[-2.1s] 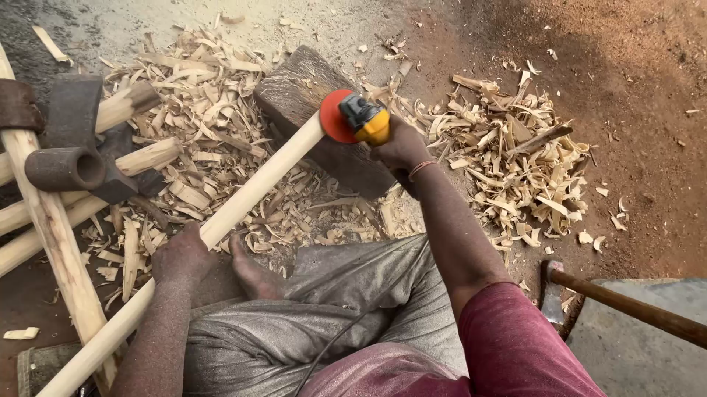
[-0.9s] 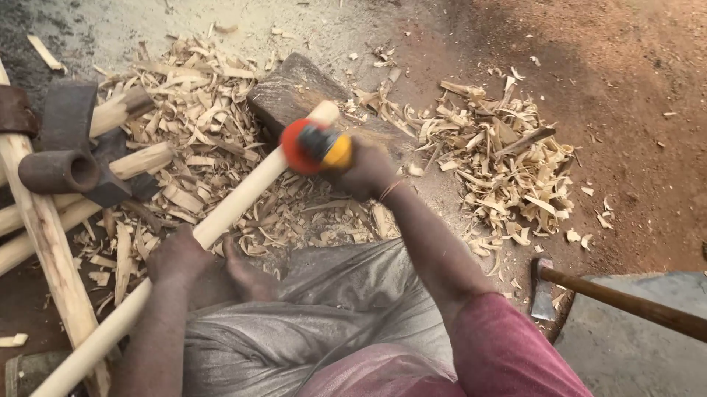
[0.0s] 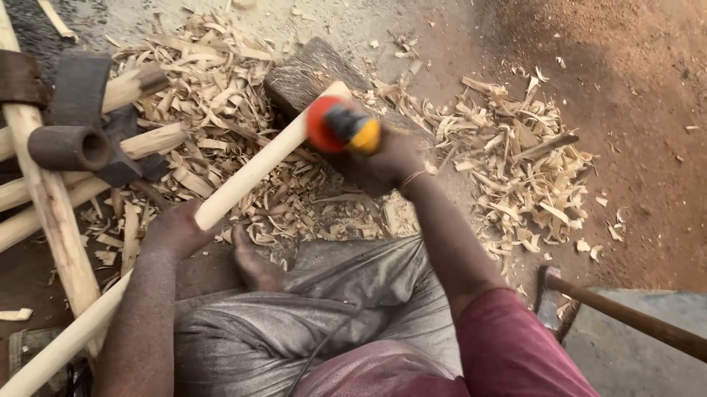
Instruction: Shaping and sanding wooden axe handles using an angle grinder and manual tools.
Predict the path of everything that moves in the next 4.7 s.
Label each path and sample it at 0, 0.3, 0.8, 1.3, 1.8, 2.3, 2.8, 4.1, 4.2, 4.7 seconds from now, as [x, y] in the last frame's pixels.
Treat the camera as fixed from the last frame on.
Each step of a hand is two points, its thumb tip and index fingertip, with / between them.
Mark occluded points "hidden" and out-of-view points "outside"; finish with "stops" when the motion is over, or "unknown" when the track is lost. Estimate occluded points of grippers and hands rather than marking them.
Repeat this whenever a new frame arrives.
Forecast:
smooth pale wooden axe handle: [177, 243] [180, 238] [188, 243] [199, 238] [202, 239] [197, 240] [190, 251] [194, 230] [194, 229] [193, 248]
yellow angle grinder with orange disc: [363, 136] [395, 125] [324, 163] [323, 163] [341, 140] [352, 128] [373, 120] [345, 125] [324, 138] [354, 130]
left hand: [215, 235]/[200, 217] [226, 228]/[209, 209] [223, 231]/[202, 216] [222, 231]/[204, 219] [217, 226]/[203, 211] [226, 226]/[206, 215] [237, 227]/[214, 219] unknown
right hand: [351, 154]/[371, 131] [391, 153]/[405, 122] [330, 186]/[333, 155] [339, 188]/[334, 156] [346, 162]/[355, 132] [346, 157]/[359, 127] [363, 149]/[373, 120] [347, 151]/[353, 124] [328, 162]/[333, 134] [348, 156]/[362, 129]

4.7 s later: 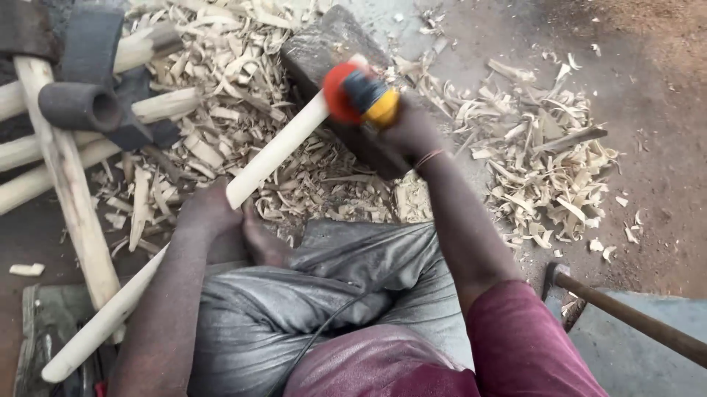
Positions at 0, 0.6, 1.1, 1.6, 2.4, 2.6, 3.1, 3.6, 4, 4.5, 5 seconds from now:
yellow angle grinder with orange disc: [380, 107] [367, 109] [396, 93] [416, 90] [412, 108] [384, 122] [400, 102] [407, 103] [335, 144] [323, 149] [336, 151]
left hand: [243, 211]/[228, 192] [238, 214]/[234, 192] [239, 215]/[230, 185] [247, 211]/[231, 181] [249, 214]/[230, 191] [254, 215]/[236, 194] [253, 200]/[242, 186] [252, 206]/[232, 182] [252, 205]/[237, 180] [248, 204]/[238, 178] [245, 204]/[240, 180]
right hand: [371, 135]/[388, 107] [361, 136]/[373, 105] [386, 125]/[398, 92] [409, 123]/[420, 96] [392, 139]/[413, 118] [383, 150]/[390, 122] [388, 138]/[404, 108] [396, 136]/[401, 94] [348, 172]/[348, 140] [342, 173]/[341, 141] [350, 173]/[350, 142]

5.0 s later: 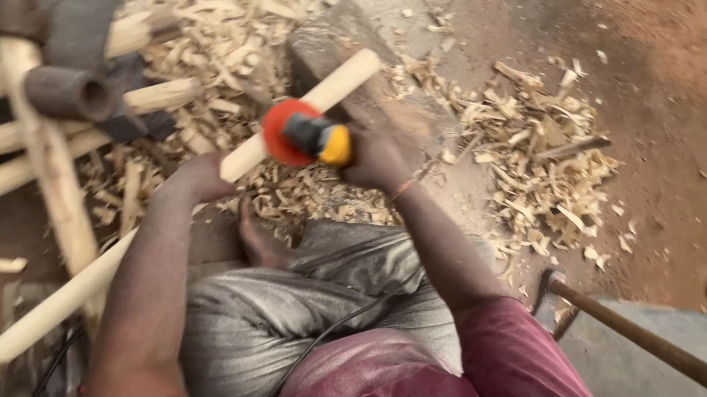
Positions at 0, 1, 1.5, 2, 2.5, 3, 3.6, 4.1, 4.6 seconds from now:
smooth pale wooden axe handle: [188, 203] [193, 207] [192, 208] [192, 207] [193, 204] [196, 204] [186, 213] [193, 206] [182, 220]
yellow angle grinder with orange disc: [334, 144] [404, 100] [394, 99] [435, 105] [337, 146] [341, 138] [338, 142] [363, 119] [401, 104]
right hand: [346, 168]/[347, 137] [398, 126]/[413, 95] [391, 134]/[403, 105] [423, 135]/[435, 107] [352, 171]/[356, 134] [348, 164]/[356, 128] [350, 167]/[356, 133] [361, 149]/[369, 114] [391, 133]/[400, 102]

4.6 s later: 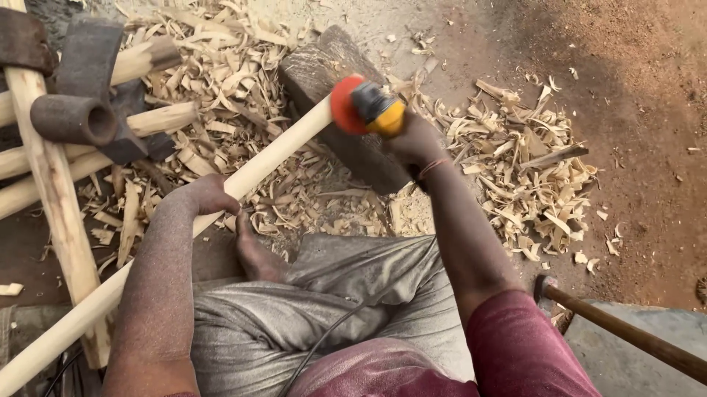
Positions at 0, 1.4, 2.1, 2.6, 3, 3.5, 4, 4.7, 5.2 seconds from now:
smooth pale wooden axe handle: [177, 240] [247, 207] [268, 212] [271, 214] [274, 210] [274, 212] [275, 217] [273, 213] [280, 213]
yellow angle grinder with orange disc: [387, 118] [498, 186] [472, 206] [475, 200] [475, 202] [475, 200] [479, 194] stops
left hand: [239, 213]/[231, 195] [290, 207]/[285, 173] [301, 208]/[297, 192] [309, 219]/[303, 194] [312, 218]/[302, 191] [314, 211]/[304, 190] [321, 215]/[306, 194] stops
right hand: [378, 146]/[386, 116] [494, 189]/[482, 183] [475, 202]/[460, 201] [476, 200]/[461, 197] [476, 199]/[462, 197] [475, 196]/[462, 194] [479, 193]/[464, 190] stops

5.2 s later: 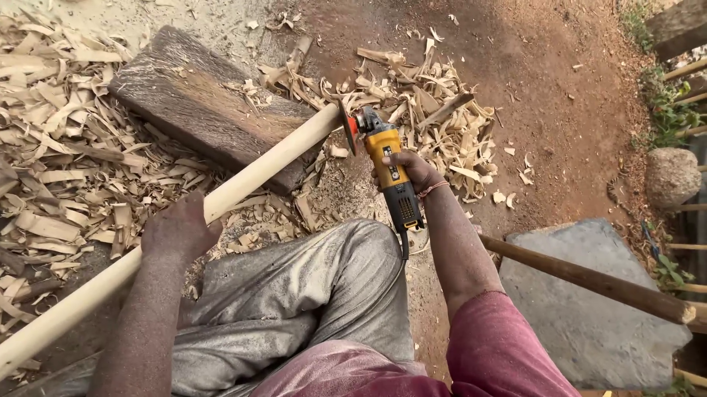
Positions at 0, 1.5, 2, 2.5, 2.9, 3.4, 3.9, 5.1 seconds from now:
smooth pale wooden axe handle: [166, 239] [165, 230] [164, 228] [169, 224] [160, 229] [155, 228] [151, 231] [150, 232]
yellow angle grinder with orange disc: [388, 161] [267, 180] [249, 194] [248, 188] [279, 137] [286, 119] [256, 154] [267, 133]
left hand: [219, 224]/[195, 206] [156, 275]/[139, 248] [157, 270]/[141, 246] [158, 275]/[142, 247] [161, 269]/[145, 250] [159, 266]/[147, 245] [163, 273]/[136, 241] [159, 269]/[139, 239]
right hand: [384, 161]/[376, 159] [281, 204]/[286, 160] [270, 223]/[267, 179] [266, 216]/[256, 166] [282, 178]/[281, 134] [282, 162]/[287, 122] [264, 195]/[258, 158] [272, 172]/[265, 124]

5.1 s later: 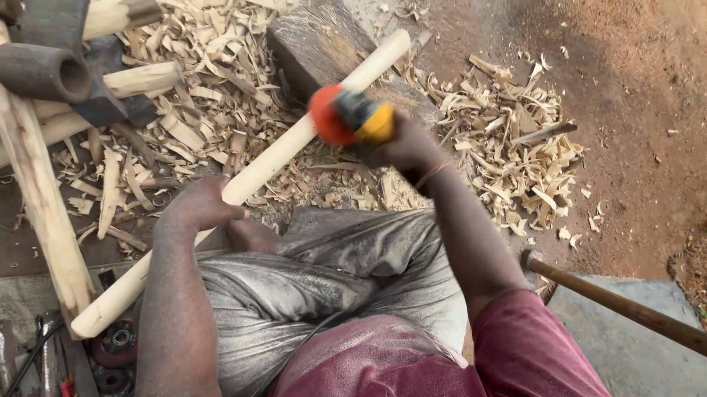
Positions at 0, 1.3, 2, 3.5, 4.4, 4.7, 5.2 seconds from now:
smooth pale wooden axe handle: [243, 183] [233, 183] [229, 188] [225, 187] [308, 161] stops
yellow angle grinder with orange disc: [374, 122] [375, 104] [354, 126] [361, 100] [440, 178] [435, 173] [453, 170]
left hand: [244, 217]/[229, 187] [239, 216]/[223, 194] [243, 219]/[223, 199] [233, 219]/[219, 199] [414, 259]/[428, 236] [408, 253]/[408, 244] [428, 258]/[436, 228]
right hand: [369, 157]/[373, 116] [368, 136]/[369, 107] [354, 159]/[363, 130] [357, 134]/[363, 104] [448, 173]/[429, 160] [437, 173]/[417, 162] [450, 171]/[422, 159]

